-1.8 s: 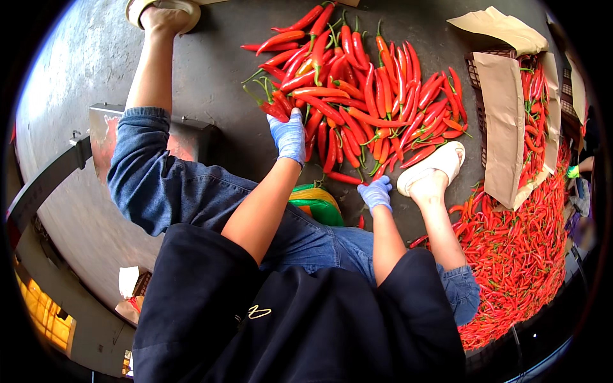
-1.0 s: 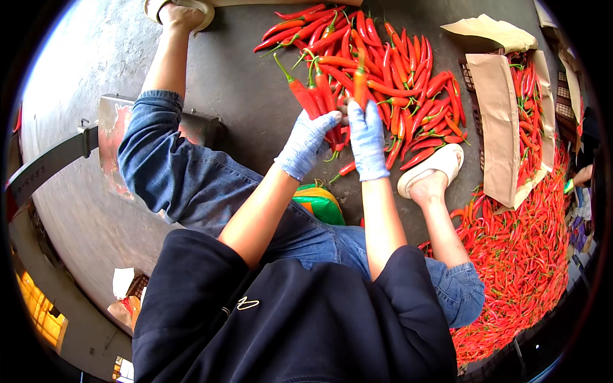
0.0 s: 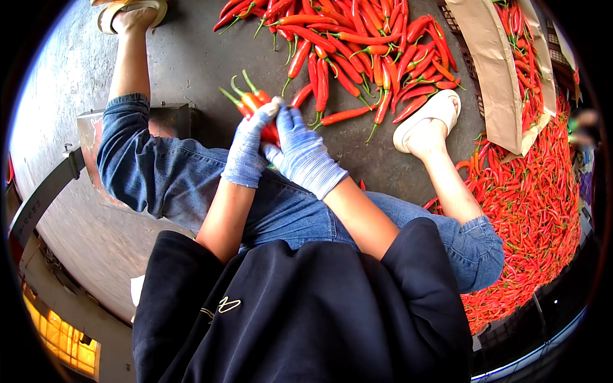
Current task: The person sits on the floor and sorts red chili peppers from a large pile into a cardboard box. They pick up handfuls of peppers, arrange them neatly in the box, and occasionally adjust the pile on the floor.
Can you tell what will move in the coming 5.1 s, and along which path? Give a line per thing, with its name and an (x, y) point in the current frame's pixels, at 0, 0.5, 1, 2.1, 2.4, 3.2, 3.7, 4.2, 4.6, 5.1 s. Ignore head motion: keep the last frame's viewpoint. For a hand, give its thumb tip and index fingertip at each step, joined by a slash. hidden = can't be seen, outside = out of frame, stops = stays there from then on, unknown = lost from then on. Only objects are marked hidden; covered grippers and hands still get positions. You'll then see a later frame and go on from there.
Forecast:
bunch of red and orange chili peppers: (261, 115) (259, 111) (258, 108) (293, 94) (298, 94) (226, 79) (185, 81) (199, 75) (204, 73) (207, 72)
handful of red chili peppers: hidden hidden hidden hidden hidden hidden (309, 57) (351, 62) (365, 43) (384, 52)
left hand: (271, 103)/(276, 102) (259, 94)/(263, 93) (258, 87)/(262, 86) (301, 86)/(292, 78) (314, 90)/(303, 76) (230, 71)/(246, 66) (185, 74)/(198, 62) (201, 68)/(215, 58) (207, 68)/(220, 61) (213, 65)/(221, 60)
right hand: (265, 146)/(281, 103) (368, 118)/(366, 107) (343, 132)/(336, 126) (300, 86)/(316, 88) (298, 85)/(317, 88) (307, 62)/(297, 51) (312, 64)/(309, 48) (352, 73)/(365, 62) (359, 51)/(361, 32) (381, 60)/(379, 42)

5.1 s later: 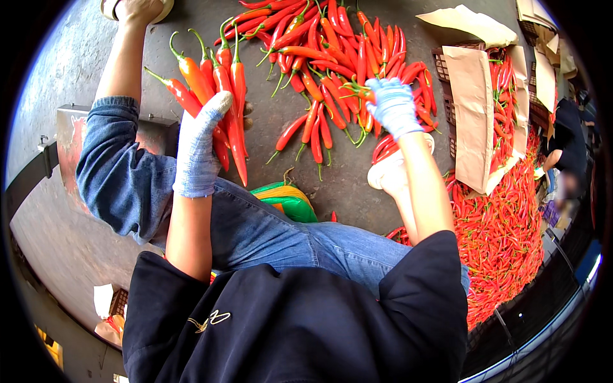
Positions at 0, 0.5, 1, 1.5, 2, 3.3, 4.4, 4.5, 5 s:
bunch of red and orange chili peppers: (214, 98) (238, 92) (288, 187) (184, 77) (132, 53) (139, 32) (140, 28) (140, 27) (48, 73)
handful of red chili peppers: (375, 96) (378, 79) (322, 198) (307, 30) hidden hidden hidden hidden hidden
long red chili pepper: hidden hidden hidden hidden hidden hidden outside outside (110, 42)
left hand: (225, 95)/(228, 86) (251, 97)/(253, 84) (307, 198)/(300, 157) (205, 82)/(205, 67) (134, 51)/(166, 39) (144, 26)/(168, 14) (155, 22)/(164, 18) (154, 20)/(161, 18) unknown
right hand: (371, 103)/(373, 85) (386, 59)/(365, 63) (318, 176)/(308, 168) (288, 38)/(295, 16) unknown

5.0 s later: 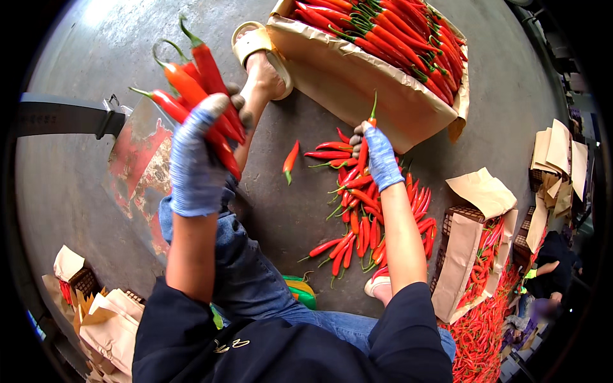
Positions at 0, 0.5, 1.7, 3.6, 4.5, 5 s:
bunch of red and orange chili peppers: (199, 103) (190, 63) (310, 110) (376, 267) outside (462, 283)
single red chili pepper: (366, 146) (400, 37) hidden hidden hidden hidden
left hand: (218, 99)/(230, 90) (204, 74)/(215, 67) (324, 128)/(324, 108) (366, 264)/(377, 236) (414, 374)/(460, 348) (360, 263)/(364, 244)
right hand: (364, 121)/(358, 131) (389, 34)/(394, 24) (336, 116)/(335, 99) (377, 251)/(374, 231) (462, 372)/(490, 353) (455, 289)/(469, 280)

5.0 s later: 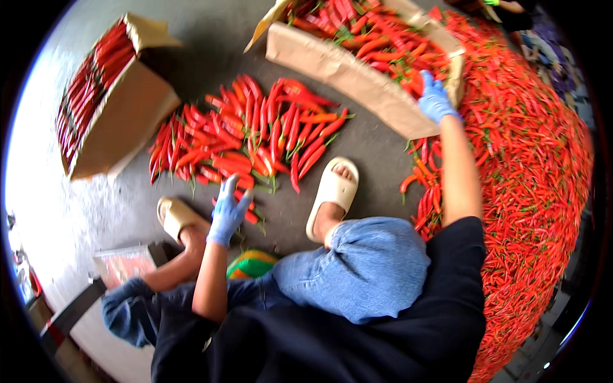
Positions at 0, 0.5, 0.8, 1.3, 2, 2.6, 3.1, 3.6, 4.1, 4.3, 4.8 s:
bunch of red and orange chili peppers: (416, 82) (423, 94) stops
small handful of red chili peppers: hidden hidden (344, 133) (355, 145) (363, 144) (360, 136) (330, 120) (371, 146) (297, 141) (294, 146) (310, 98)
bunch of green-stemmed red chili peppers: hidden hidden hidden hidden hidden (288, 173) (286, 147) (314, 165) (284, 175) (269, 190) (291, 169)
left hand: (249, 195)/(237, 177) (313, 161)/(321, 141) (272, 160)/(285, 143) (285, 148)/(291, 141) (324, 124)/(328, 115) (294, 178)/(284, 161) (295, 152)/(289, 139) (327, 167)/(325, 151) (295, 175)/(283, 157) (274, 178)/(264, 171) (296, 156)/(285, 149)
right hand: (423, 96)/(424, 71) (379, 104)/(372, 89) (336, 142)/(329, 134) (351, 130)/(355, 125) (360, 150)/(364, 138) (357, 138)/(360, 130) (336, 121)/(333, 112) (362, 142)/(366, 142) (307, 145)/(296, 134) (307, 145)/(295, 136) (315, 107)/(312, 89)

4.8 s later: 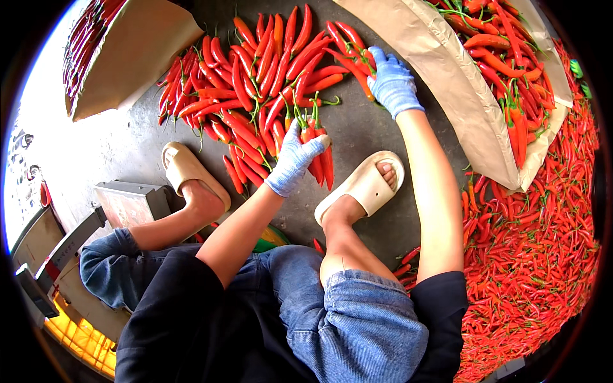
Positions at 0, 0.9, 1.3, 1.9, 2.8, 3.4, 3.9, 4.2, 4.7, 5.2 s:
bunch of green-stemmed red chili peppers: (316, 151) (355, 120) (364, 115) (527, 99) (530, 91) (532, 103) (529, 109) (534, 105) (528, 90) (536, 108)
left hand: (326, 138)/(316, 121) (363, 143)/(349, 96) (371, 140)/(365, 91) (541, 153)/(537, 153) (331, 130)/(343, 117) (296, 119)/(308, 108) (288, 123)/(300, 112) (301, 124)/(312, 115) (294, 94)/(280, 73) (317, 115)/(294, 86)
right hand: (372, 75)/(373, 51) (329, 145)/(369, 110) (340, 135)/(380, 101) (521, 103)/(540, 83) (528, 76)/(546, 83) (529, 74)/(542, 72) (527, 110)/(540, 101) (523, 116)/(532, 110) (528, 102)/(539, 95) (354, 64)/(373, 49)

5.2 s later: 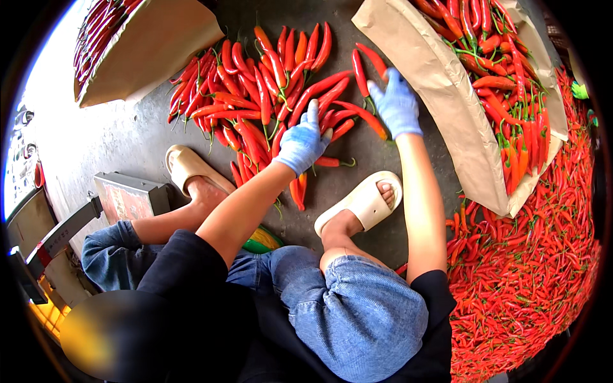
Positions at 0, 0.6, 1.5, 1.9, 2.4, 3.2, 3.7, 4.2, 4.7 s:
small bunch of red chili peppers: (381, 75) (350, 102) (385, 148) (400, 126) (406, 143) (400, 144) (399, 141) (328, 144) (308, 142)
plump red chili pepper: hidden hidden hidden hidden hidden (326, 156) (337, 120) (263, 100) (255, 102)
left hand: (329, 131)/(310, 101) (321, 104)/(322, 103) (359, 142)/(369, 159) (369, 83)/(350, 66) (365, 116)/(360, 99) (318, 162)/(334, 153) (325, 128)/(324, 105) (284, 105)/(282, 104) (271, 109)/(266, 103)
right hand: (369, 86)/(388, 73) (339, 107)/(354, 107) (361, 144)/(374, 131) (390, 118)/(395, 121) (394, 140)/(399, 143) (388, 141)/(391, 141) (390, 139)/(389, 138) (340, 152)/(337, 125) (317, 129)/(304, 122)

